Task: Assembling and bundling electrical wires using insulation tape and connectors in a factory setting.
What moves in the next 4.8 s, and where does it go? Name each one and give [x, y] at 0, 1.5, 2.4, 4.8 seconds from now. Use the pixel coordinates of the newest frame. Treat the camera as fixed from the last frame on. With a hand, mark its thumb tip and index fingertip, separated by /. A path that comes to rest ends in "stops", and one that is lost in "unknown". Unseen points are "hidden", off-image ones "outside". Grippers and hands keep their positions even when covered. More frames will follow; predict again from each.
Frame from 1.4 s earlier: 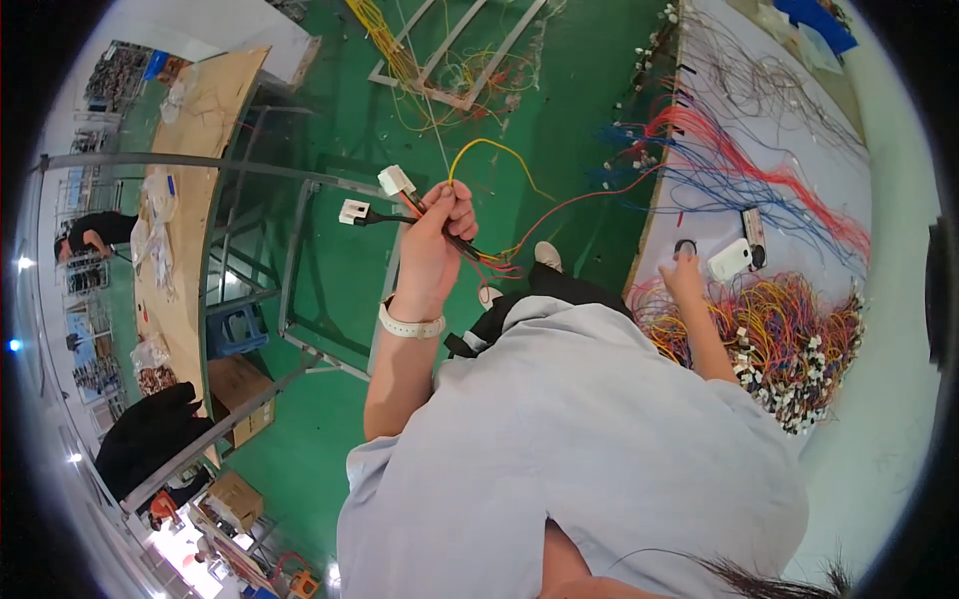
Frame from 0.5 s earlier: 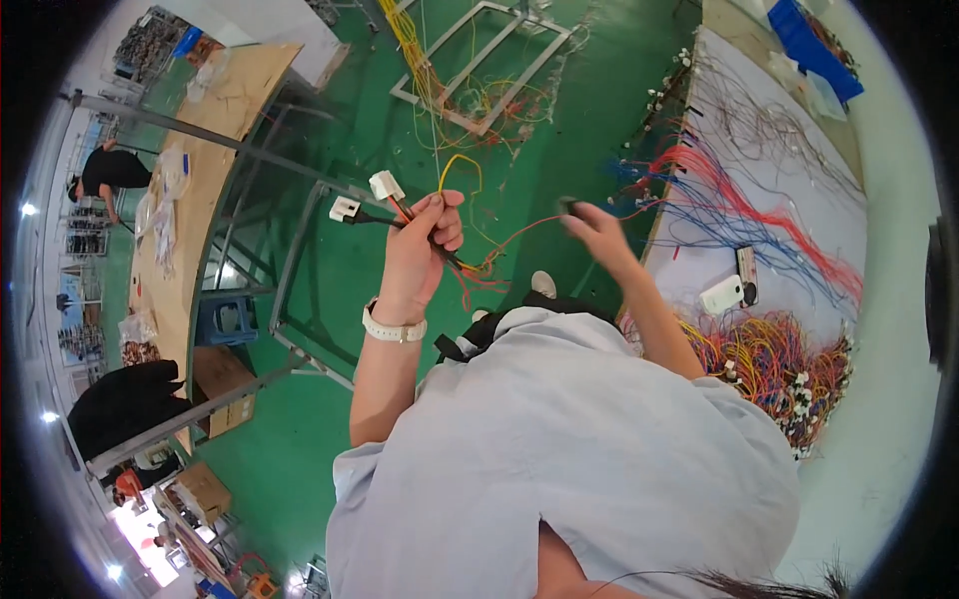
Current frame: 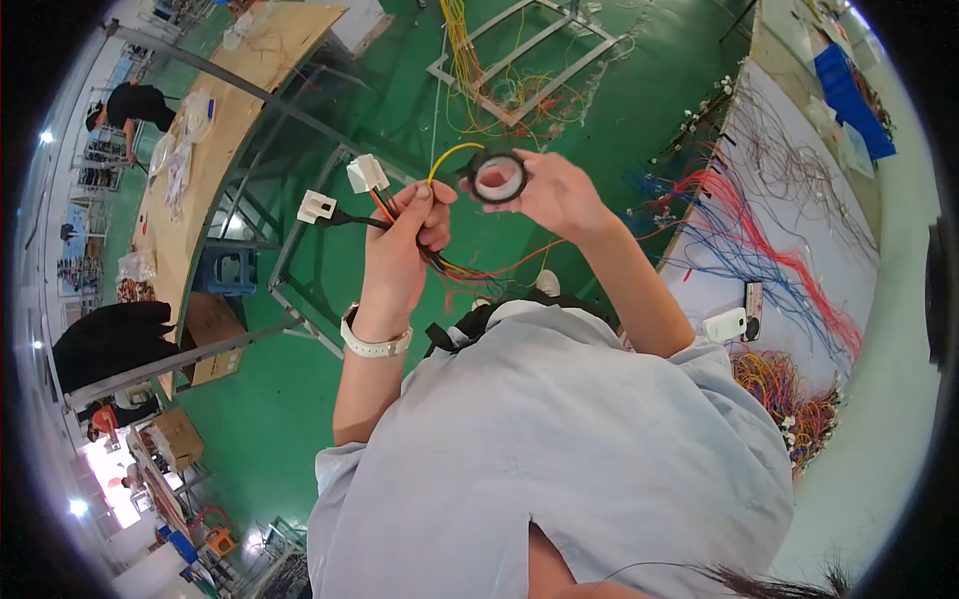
multicolored wire harness with white connectors: [420, 247] [421, 253] [416, 261] [355, 298]
black insulation tape roll: [496, 177] [467, 179] [435, 180] [692, 305]
left hand: [428, 187]/[452, 197] [425, 192]/[438, 208] [400, 194]/[416, 205] [304, 270]/[335, 284]
right hand: [524, 159]/[484, 164] [460, 216]/[446, 183] [440, 199]/[412, 170] [399, 112]/[360, 125]

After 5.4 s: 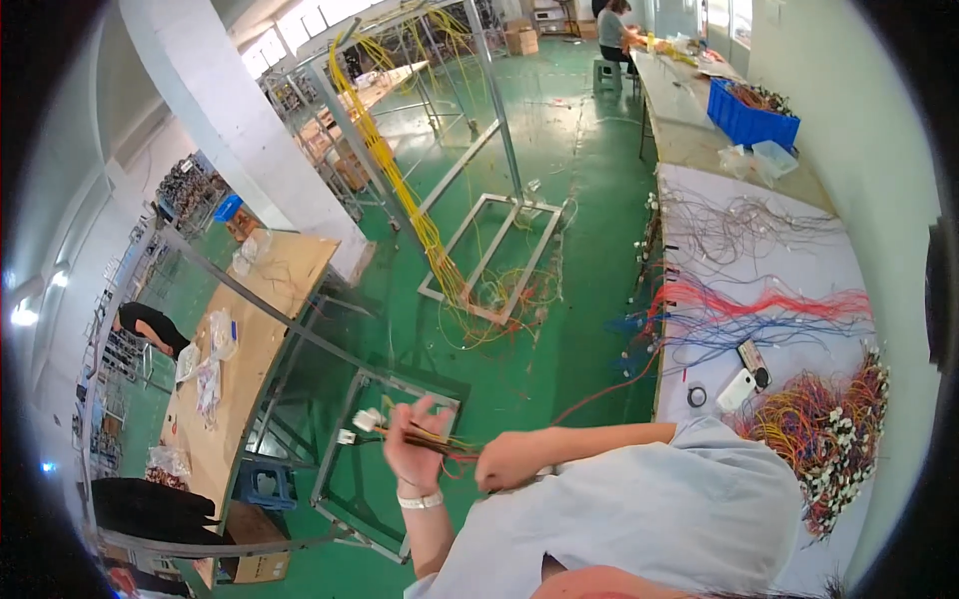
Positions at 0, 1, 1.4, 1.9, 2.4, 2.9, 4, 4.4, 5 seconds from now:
multicolored wire harness with white connectors: [435, 442] [459, 424] [457, 433] [404, 452] [414, 444] [449, 493] [444, 464] [434, 439] [380, 452]
left hand: [392, 417]/[402, 421] [437, 399]/[443, 406] [399, 429]/[397, 430] [304, 456]/[301, 458] [354, 400]/[370, 399] [290, 482]/[309, 478] [446, 440]/[462, 432] [327, 422]/[327, 430] [234, 452]/[241, 455]
right hand: [486, 484]/[495, 480] [468, 422]/[469, 406] [569, 432]/[573, 432] [632, 455]/[633, 461] [425, 464]/[415, 450] [630, 376]/[626, 392] [511, 384]/[515, 387] [557, 395]/[581, 398] [670, 368]/[680, 366]

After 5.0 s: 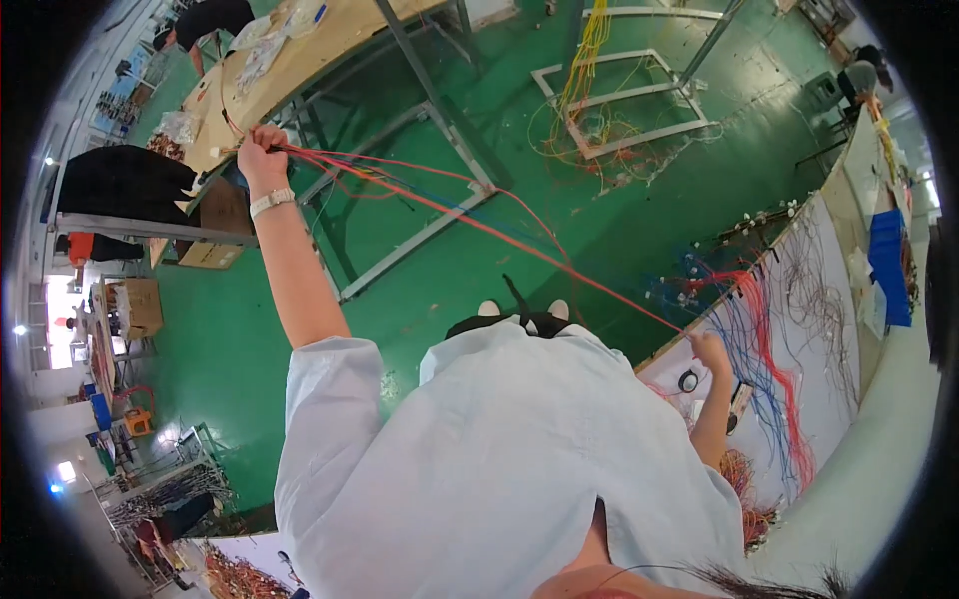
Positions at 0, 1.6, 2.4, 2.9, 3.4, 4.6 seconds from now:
multicolored wire harness with white connectors: [405, 192] [531, 62] [556, 46] [580, 32] [569, 21] [531, 21]
right hand: [692, 336]/[697, 343] [497, 128]/[500, 101] [655, 97]/[612, 96] [512, 123]/[522, 80] [706, 118]/[709, 149] [522, 191]/[488, 184]

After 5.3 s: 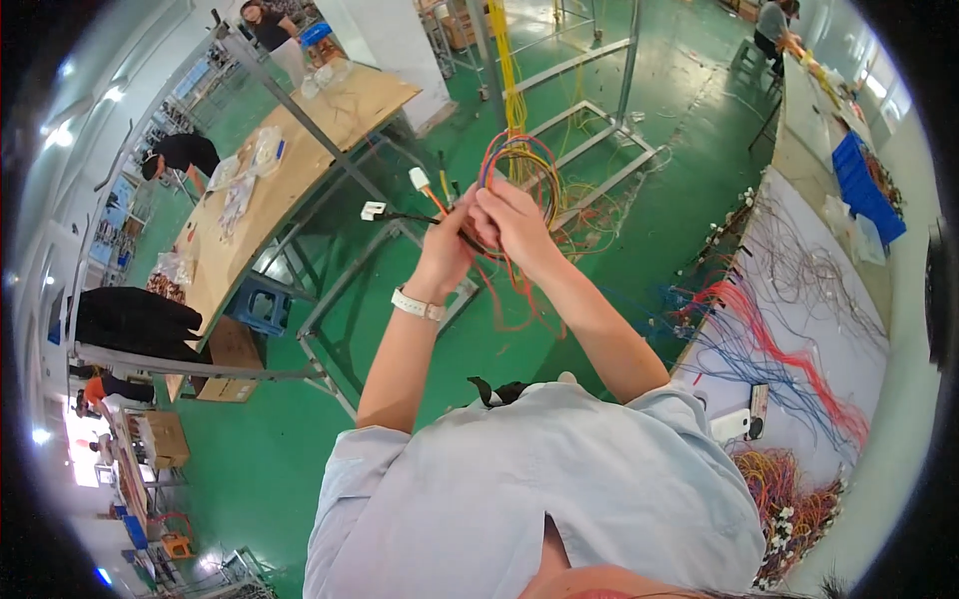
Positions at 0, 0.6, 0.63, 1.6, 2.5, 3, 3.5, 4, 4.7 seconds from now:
multicolored wire harness with white connectors: [502, 202] [492, 233] [483, 227] [404, 143] [425, 185] [519, 241] [498, 239] [442, 217] [434, 214]
left hand: [457, 200]/[473, 207] [449, 178]/[452, 188] [432, 172]/[434, 182] [310, 102]/[309, 99] [301, 126]/[308, 133] [491, 193]/[502, 206] [458, 187]/[461, 197] [403, 185]/[404, 189] [398, 191]/[409, 191]
right hand: [484, 194]/[472, 204] [510, 173]/[507, 173] [518, 181]/[516, 171] [432, 247]/[448, 191] [606, 213]/[603, 226] [504, 173]/[499, 182] [578, 185]/[567, 186] [499, 284]/[502, 267] [486, 241]/[473, 260]

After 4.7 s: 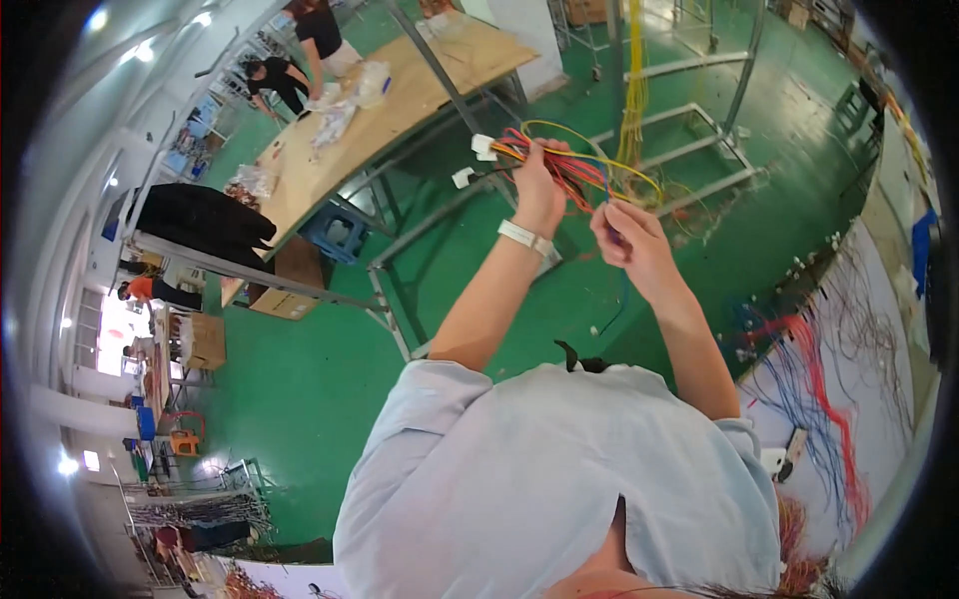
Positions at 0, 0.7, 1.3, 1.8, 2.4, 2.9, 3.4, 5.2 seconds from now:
multicolored wire harness with white connectors: [566, 168] [595, 176] [569, 166] [611, 222] [605, 258] [603, 262] [623, 282] [716, 536]
left hand: [528, 138]/[539, 141] [547, 148]/[561, 148] [575, 142]/[586, 151] [615, 177]/[625, 183] [603, 214]/[614, 221] [592, 232]/[599, 236] [617, 251]/[628, 255] [649, 87]/[650, 88]
right hand: [619, 203]/[602, 220] [591, 205]/[591, 198] [600, 266]/[613, 262] [643, 211]/[617, 215] [614, 231]/[612, 213] [627, 240]/[626, 235] [634, 249]/[632, 259] [721, 526]/[727, 540]

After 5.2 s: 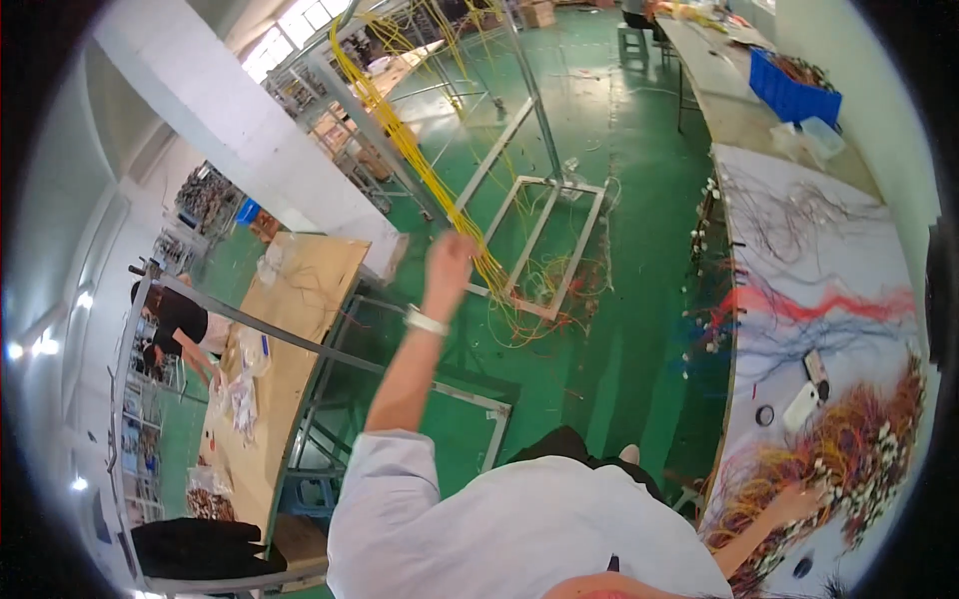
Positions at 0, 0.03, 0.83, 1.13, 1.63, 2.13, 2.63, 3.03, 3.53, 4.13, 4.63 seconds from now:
long yellow wire: hidden hidden hidden [553, 99] [615, 312] [578, 393] [473, 415] [578, 299] [647, 289] [673, 124] [645, 155]
gray wire with white connector: hidden hidden hidden hidden hidden hidden hidden hidden [690, 282] [677, 142] [690, 146]
left hand: [472, 244]/[474, 244] [446, 218]/[447, 220] outside [519, 141]/[555, 139] [568, 383]/[570, 393] [597, 439]/[601, 434] [495, 471]/[500, 459] [657, 298]/[659, 297] [671, 296]/[669, 287] [634, 139]/[647, 133] [669, 151]/[670, 147]
right hand: [807, 481]/[822, 481] [815, 453]/[831, 450] [508, 41]/[510, 12] [596, 0]/[609, 25] [560, 375]/[550, 375] [603, 449]/[598, 443] [791, 435]/[781, 448] [620, 370]/[608, 373] [661, 306]/[652, 308] [687, 140]/[680, 137] [691, 147]/[689, 137]

